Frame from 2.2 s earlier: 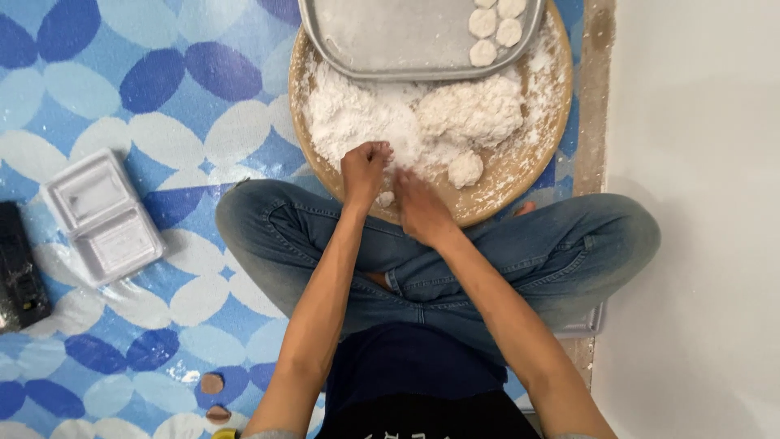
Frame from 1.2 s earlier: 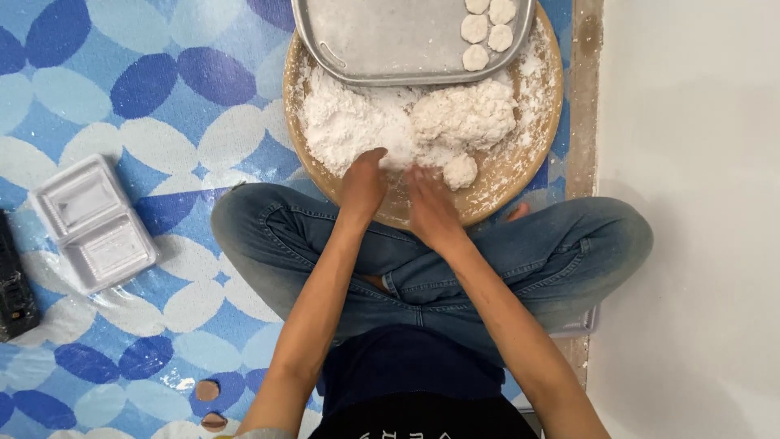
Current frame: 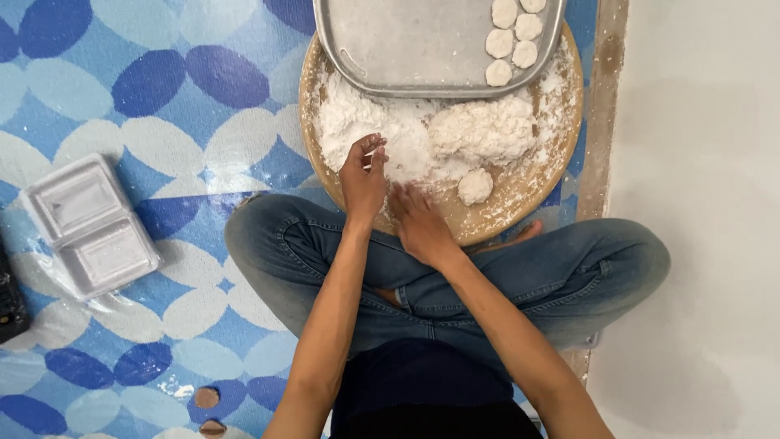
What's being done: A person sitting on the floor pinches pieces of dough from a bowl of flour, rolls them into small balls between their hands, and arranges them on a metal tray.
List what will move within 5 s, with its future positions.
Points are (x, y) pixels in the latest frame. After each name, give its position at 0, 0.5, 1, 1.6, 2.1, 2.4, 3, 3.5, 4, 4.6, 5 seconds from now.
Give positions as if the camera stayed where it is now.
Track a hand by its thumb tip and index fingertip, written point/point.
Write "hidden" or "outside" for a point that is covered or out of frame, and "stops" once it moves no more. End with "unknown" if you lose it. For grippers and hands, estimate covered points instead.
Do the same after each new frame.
small white dough piece: hidden hidden hidden hidden (413, 169) (413, 181) (416, 184) (419, 185) (420, 185) (414, 178) (433, 205)
left hand: (380, 150)/(379, 137) (387, 159)/(392, 144) (383, 161)/(392, 146) (405, 176)/(407, 169) (417, 174)/(415, 155) (416, 184)/(414, 155) (414, 185)/(415, 155) (410, 181)/(415, 165) (423, 191)/(427, 176) (406, 157)/(423, 156) (432, 185)/(448, 156)
right hand: (398, 223)/(391, 193) (400, 200)/(412, 161) (400, 210)/(402, 175) (416, 190)/(412, 185) (423, 211)/(427, 159) (424, 213)/(416, 172) (422, 209)/(420, 172) (422, 196)/(417, 172) (426, 189)/(427, 184) (429, 190)/(421, 166) (459, 149)/(448, 113)

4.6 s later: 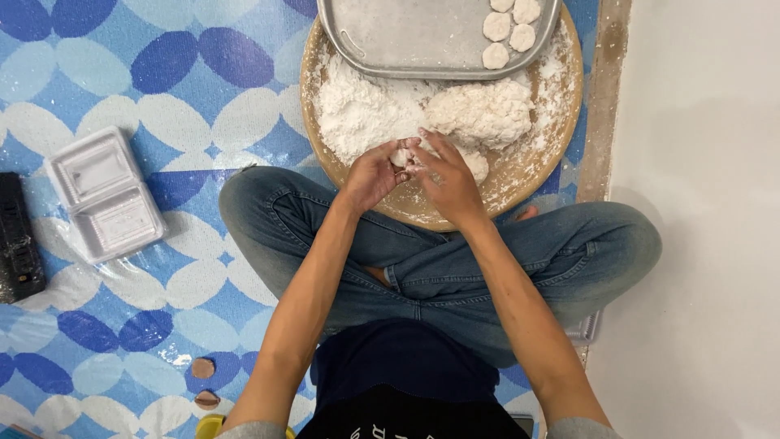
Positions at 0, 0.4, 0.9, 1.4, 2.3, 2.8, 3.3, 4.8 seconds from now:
small white dough piece: (401, 157) (417, 182) hidden hidden hidden hidden hidden (421, 161)
left hand: (396, 138)/(413, 138) (418, 163)/(435, 137) (385, 130)/(411, 101) (343, 113)/(405, 91) (350, 115)/(416, 106) (409, 171)/(377, 106) (348, 133)/(412, 112) (435, 161)/(418, 107)
right hand: (416, 170)/(409, 145) (441, 123)/(432, 90) (405, 138)/(397, 72) (417, 124)/(422, 43) (394, 122)/(421, 53) (372, 145)/(400, 79) (377, 161)/(404, 96) (417, 183)/(419, 141)

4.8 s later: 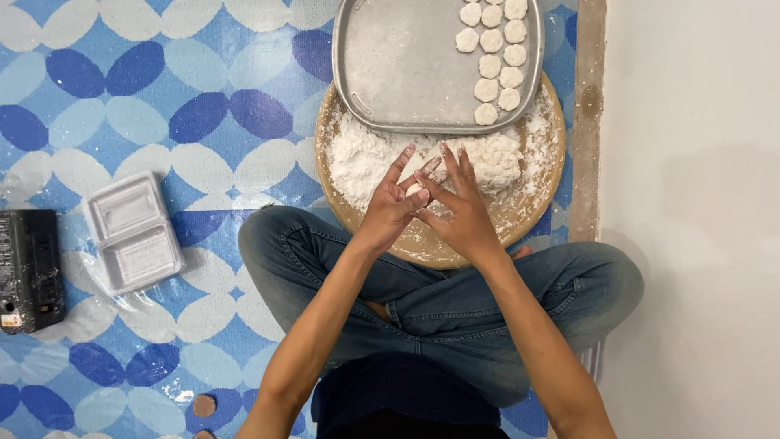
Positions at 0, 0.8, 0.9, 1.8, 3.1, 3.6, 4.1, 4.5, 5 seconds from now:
small white dough piece: (416, 193) (394, 186) (392, 188) (389, 190) (413, 189) (406, 189) (408, 185) (400, 181) (412, 197)
left hand: (428, 193)/(413, 147) (405, 189)/(402, 176) (402, 191)/(400, 177) (393, 188)/(394, 182) (402, 178)/(415, 177) (417, 200)/(412, 165) (409, 185)/(406, 156) (400, 181)/(397, 159) (402, 176)/(419, 174)
right hand: (413, 213)/(414, 176) (503, 162)/(497, 143) (500, 162)/(490, 149) (488, 166)/(489, 141) (421, 206)/(420, 170) (413, 210)/(399, 185) (411, 200)/(417, 159) (420, 194)/(425, 153) (451, 163)/(435, 148)

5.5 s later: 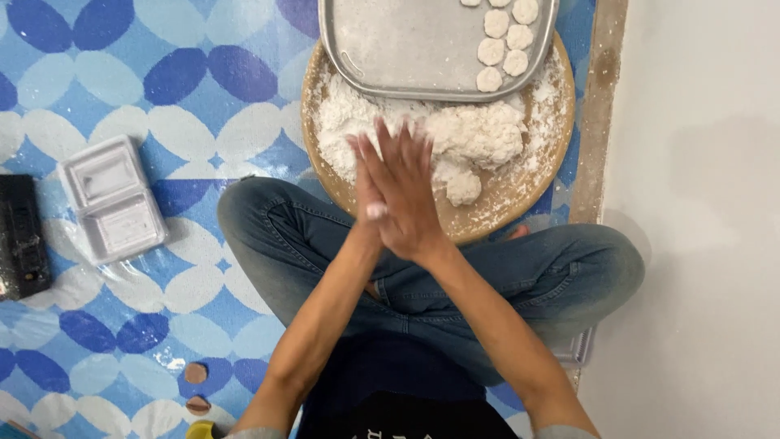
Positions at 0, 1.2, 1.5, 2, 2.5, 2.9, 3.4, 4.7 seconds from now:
left hand: (359, 145)/(405, 119) (336, 146)/(394, 132) (347, 140)/(394, 126) (393, 146)/(389, 113) (356, 157)/(422, 151) (325, 221)/(318, 122) (342, 139)/(405, 128) (347, 138)/(417, 130)
right hand: (367, 212)/(362, 135) (353, 224)/(364, 151) (367, 211)/(373, 141) (447, 186)/(431, 93) (389, 166)/(397, 74) (378, 170)/(393, 61) (360, 177)/(402, 106) (368, 191)/(401, 116)

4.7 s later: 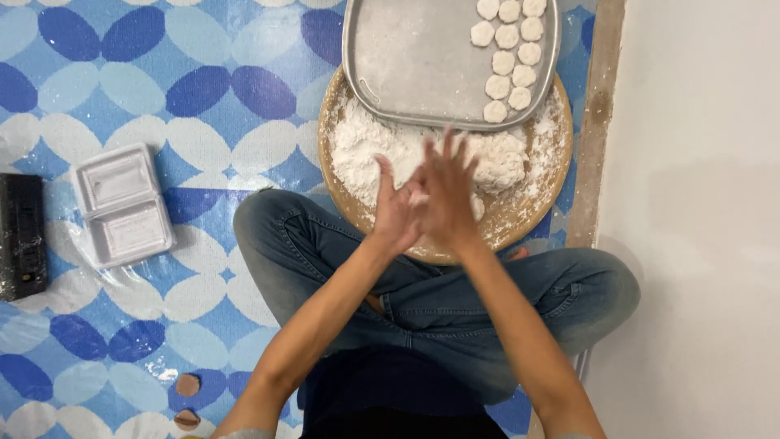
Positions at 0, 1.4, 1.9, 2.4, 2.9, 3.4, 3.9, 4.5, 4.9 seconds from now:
small white dough piece: hidden hidden hidden hidden hidden hidden (429, 227) (423, 192) (417, 191)
left hand: (371, 151)/(433, 148) (366, 166)/(351, 143) (399, 188)/(377, 148) (394, 199)/(367, 159) (389, 197)/(366, 157) (369, 175)/(370, 170) (419, 238)/(426, 220) (417, 193)/(420, 182) (420, 197)/(414, 171)
right hand: (389, 200)/(422, 133) (472, 160)/(460, 162) (467, 164)/(453, 167) (465, 165)/(453, 166) (465, 168)/(454, 165) (462, 176)/(452, 176) (455, 183)/(454, 178) (432, 211)/(426, 182) (423, 206)/(429, 172)

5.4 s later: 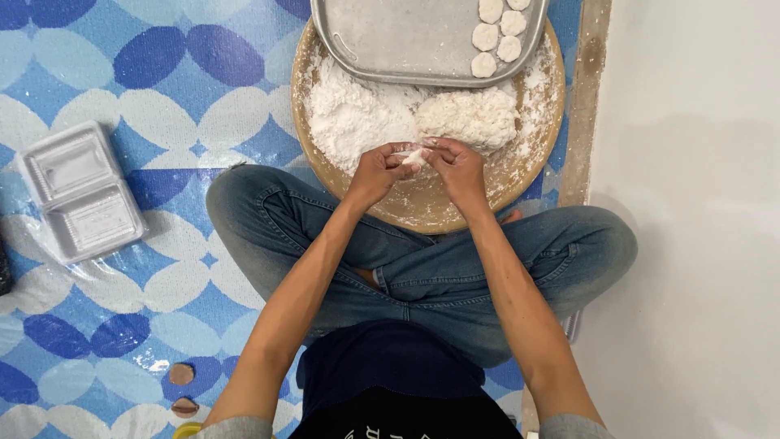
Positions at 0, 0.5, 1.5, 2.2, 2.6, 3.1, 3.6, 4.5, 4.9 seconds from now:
left hand: (417, 168)/(412, 145) (413, 160)/(409, 149) (409, 161)/(404, 150) (413, 167)/(406, 145) (413, 159)/(407, 148) (412, 161)/(404, 145) (399, 150)/(391, 138) (420, 164)/(413, 149) (416, 159)/(413, 152)

